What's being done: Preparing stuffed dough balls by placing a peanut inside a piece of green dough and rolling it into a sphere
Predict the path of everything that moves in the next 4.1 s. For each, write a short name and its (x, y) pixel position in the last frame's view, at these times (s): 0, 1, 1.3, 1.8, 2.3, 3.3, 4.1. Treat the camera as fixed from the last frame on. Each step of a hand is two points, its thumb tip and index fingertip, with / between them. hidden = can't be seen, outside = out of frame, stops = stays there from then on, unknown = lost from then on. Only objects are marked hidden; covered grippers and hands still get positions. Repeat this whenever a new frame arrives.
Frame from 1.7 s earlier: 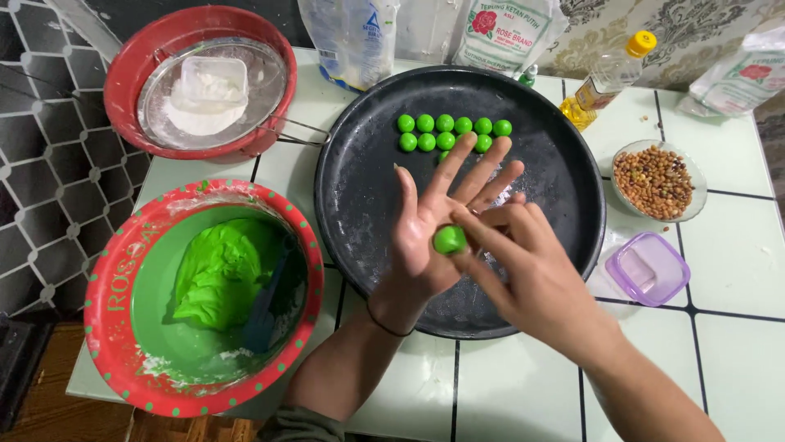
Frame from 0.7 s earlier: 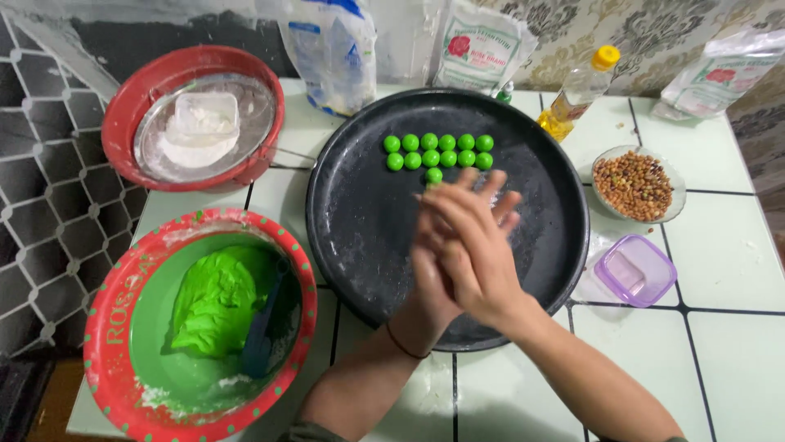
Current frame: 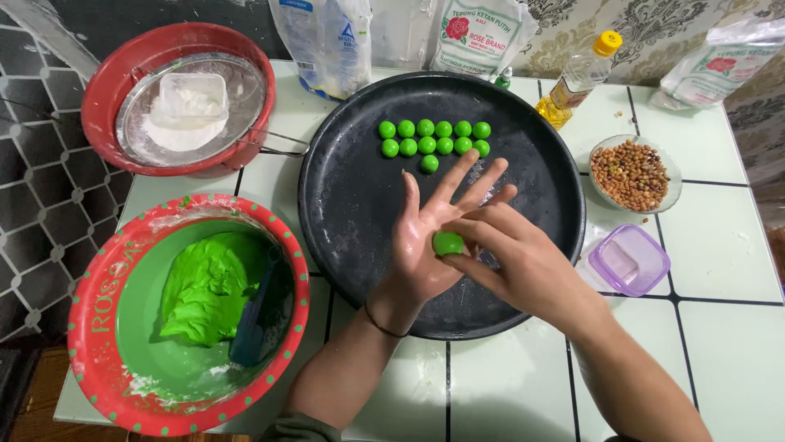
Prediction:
green dough ball: (448, 243) (449, 235) (445, 237) (465, 199) (450, 169) stops
left hand: (402, 173)/(474, 150) (409, 177)/(468, 159) (418, 181)/(469, 168) (399, 206)/(420, 201) (401, 245)/(416, 240) (417, 251)/(429, 249) (420, 207)/(437, 236)
right hand: (447, 257)/(447, 224) (442, 253)/(447, 216) (443, 256)/(441, 220) (453, 214)/(454, 189) (444, 176)/(454, 163) (448, 170)/(452, 156) (456, 212)/(450, 190)

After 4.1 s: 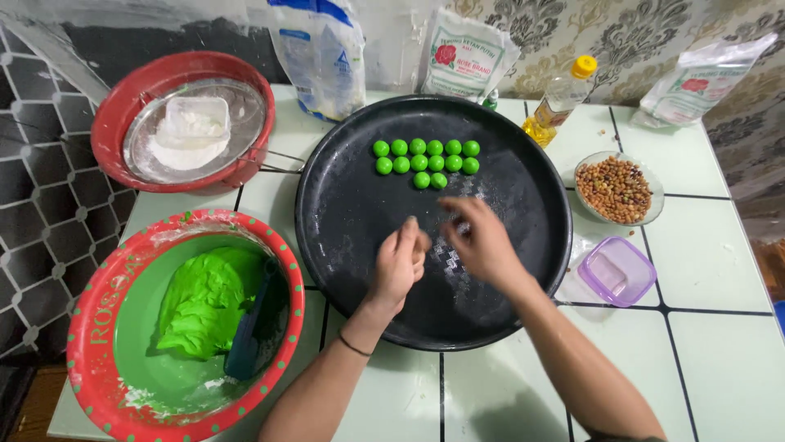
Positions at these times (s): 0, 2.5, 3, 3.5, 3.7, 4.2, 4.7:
left hand: (410, 220)/(427, 247) (464, 129)/(440, 134) (493, 96)/(491, 92) (532, 138)/(529, 133) (458, 115)/(500, 101) (425, 150)/(439, 133) (336, 216)/(343, 206)

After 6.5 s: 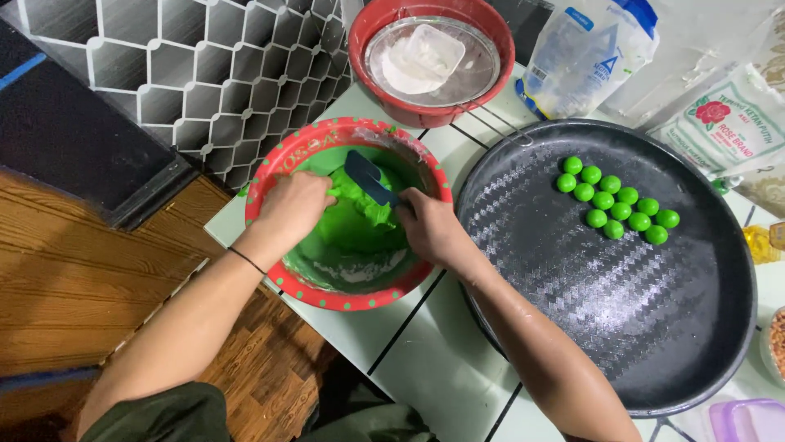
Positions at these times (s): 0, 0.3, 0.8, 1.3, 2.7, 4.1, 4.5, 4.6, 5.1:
blue spatula: (372, 182) (356, 190) (344, 194) (369, 220) (376, 231) stops
piece of green dough: hidden (321, 193) (328, 168) (303, 154) (681, 247) (622, 265) (618, 269) (620, 267) (600, 223)
left hand: (331, 202)/(325, 200) (327, 198)/(322, 187) (326, 187)/(331, 178) (305, 155)/(307, 148) (725, 280)/(726, 254) (631, 258)/(631, 254) (641, 274)/(635, 269) (630, 265)/(630, 262) (605, 230)/(619, 209)
right hand: (397, 213)/(398, 201) (378, 217)/(375, 212) (361, 215)/(352, 219) (393, 262)/(399, 249) (703, 262)/(719, 257) (640, 275)/(649, 256) (638, 280)/(642, 267) (660, 283)/(664, 268) (587, 292)/(579, 291)

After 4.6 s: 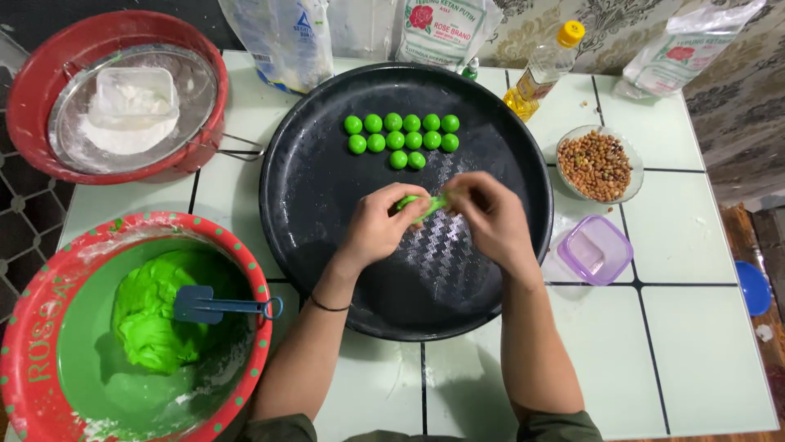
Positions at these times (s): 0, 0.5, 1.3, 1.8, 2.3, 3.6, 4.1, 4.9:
piece of green dough: (422, 206) (384, 180) (421, 195) (422, 206) (436, 208) (418, 195) (428, 213) (412, 206)
left hand: (425, 202)/(427, 197) (390, 184)/(390, 158) (423, 199)/(423, 198) (431, 201)/(426, 190) (432, 218)/(433, 197) (426, 204)/(419, 197) (430, 215)/(426, 213) (408, 190)/(405, 189)
right hand: (458, 199)/(452, 186) (415, 242)/(410, 245) (440, 205)/(438, 177) (441, 201)/(430, 192) (449, 201)/(448, 179) (435, 202)/(432, 188) (443, 198)/(436, 196) (422, 205)/(418, 195)

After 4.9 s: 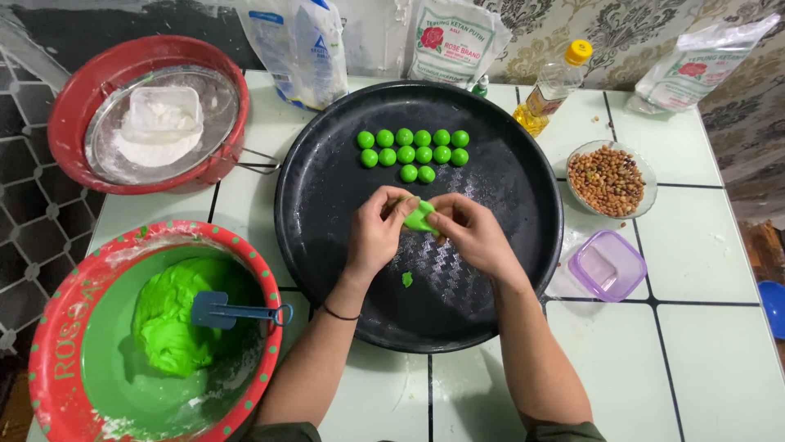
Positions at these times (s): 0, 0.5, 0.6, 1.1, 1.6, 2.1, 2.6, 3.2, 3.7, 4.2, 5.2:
piece of green dough: (420, 217) (438, 213) (436, 208) (422, 220) (433, 214) (426, 216) (433, 217) (428, 224) (435, 212) (432, 205) (423, 217)
left hand: (416, 202)/(413, 201) (434, 226)/(431, 210) (430, 218)/(428, 207) (415, 205)/(412, 203) (425, 223)/(419, 204) (422, 209)/(426, 209) (429, 218)/(427, 204) (427, 220)/(426, 208) (428, 217)/(427, 203) (424, 213)/(428, 198) (428, 219)/(423, 214)
right hand: (429, 217)/(426, 206) (452, 195)/(445, 190) (451, 193)/(439, 188) (433, 212)/(430, 199) (446, 199)/(450, 185) (428, 213)/(427, 195) (431, 221)/(429, 198) (434, 216)/(433, 213) (449, 201)/(442, 196) (443, 209)/(437, 193) (432, 222)/(426, 200)

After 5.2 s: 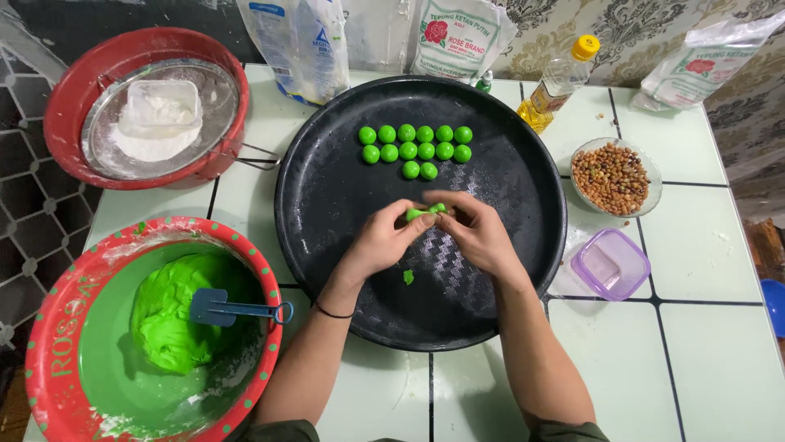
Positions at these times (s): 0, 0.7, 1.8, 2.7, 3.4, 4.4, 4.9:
piece of green dough: (424, 212) (433, 221) (416, 214) (410, 209) (434, 206) (448, 219) (459, 224)
left hand: (430, 215)/(425, 209) (428, 210)/(432, 222) (422, 207)/(423, 188) (414, 202)/(412, 201) (420, 203)/(423, 200) (446, 220)/(453, 205) (437, 204)/(460, 203)
right hand: (433, 218)/(428, 196) (440, 207)/(436, 207) (409, 236)/(414, 186) (416, 218)/(416, 198) (458, 196)/(449, 187) (592, 231)/(589, 225) (536, 257)/(534, 224)

